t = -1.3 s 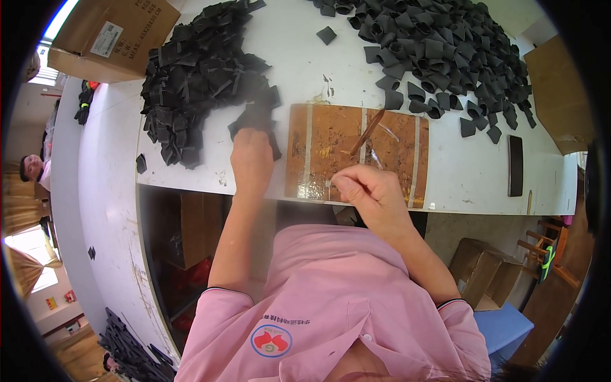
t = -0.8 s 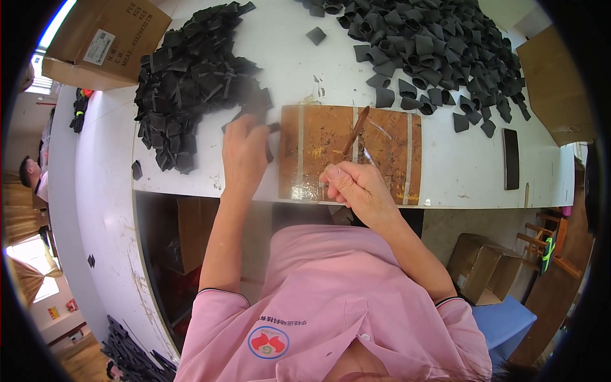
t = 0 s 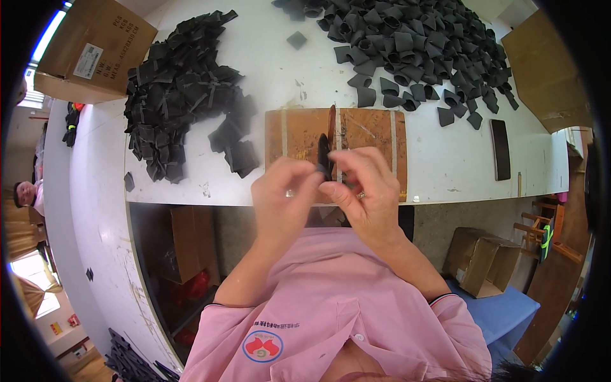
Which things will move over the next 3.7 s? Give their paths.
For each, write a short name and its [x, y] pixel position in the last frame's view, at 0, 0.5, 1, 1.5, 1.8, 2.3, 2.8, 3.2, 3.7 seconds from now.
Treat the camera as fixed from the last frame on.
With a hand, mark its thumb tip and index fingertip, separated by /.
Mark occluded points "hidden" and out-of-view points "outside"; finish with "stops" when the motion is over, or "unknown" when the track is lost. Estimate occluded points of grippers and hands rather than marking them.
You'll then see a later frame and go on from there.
small black fabric sleeve: [325, 157] [332, 166] [321, 125] [319, 119] [310, 122] [409, 11] hidden hidden hidden
small black fabric sleeve: hidden hidden hidden hidden hidden hidden [246, 97] [322, 141] [320, 134]
left hand: [313, 172]/[310, 170] [320, 174]/[320, 153] [286, 123]/[305, 102] [301, 114]/[304, 97] [275, 126]/[283, 117] [257, 102]/[258, 94] [245, 109]/[244, 107] [312, 160]/[310, 152] [315, 153]/[312, 143]
right hand: [337, 169]/[345, 156] [344, 163]/[343, 157] [336, 100]/[333, 130] [322, 143]/[342, 112] [335, 133]/[344, 124] [411, 52]/[393, 60] [351, 152]/[347, 158] [327, 171]/[335, 156] [342, 151]/[344, 137]

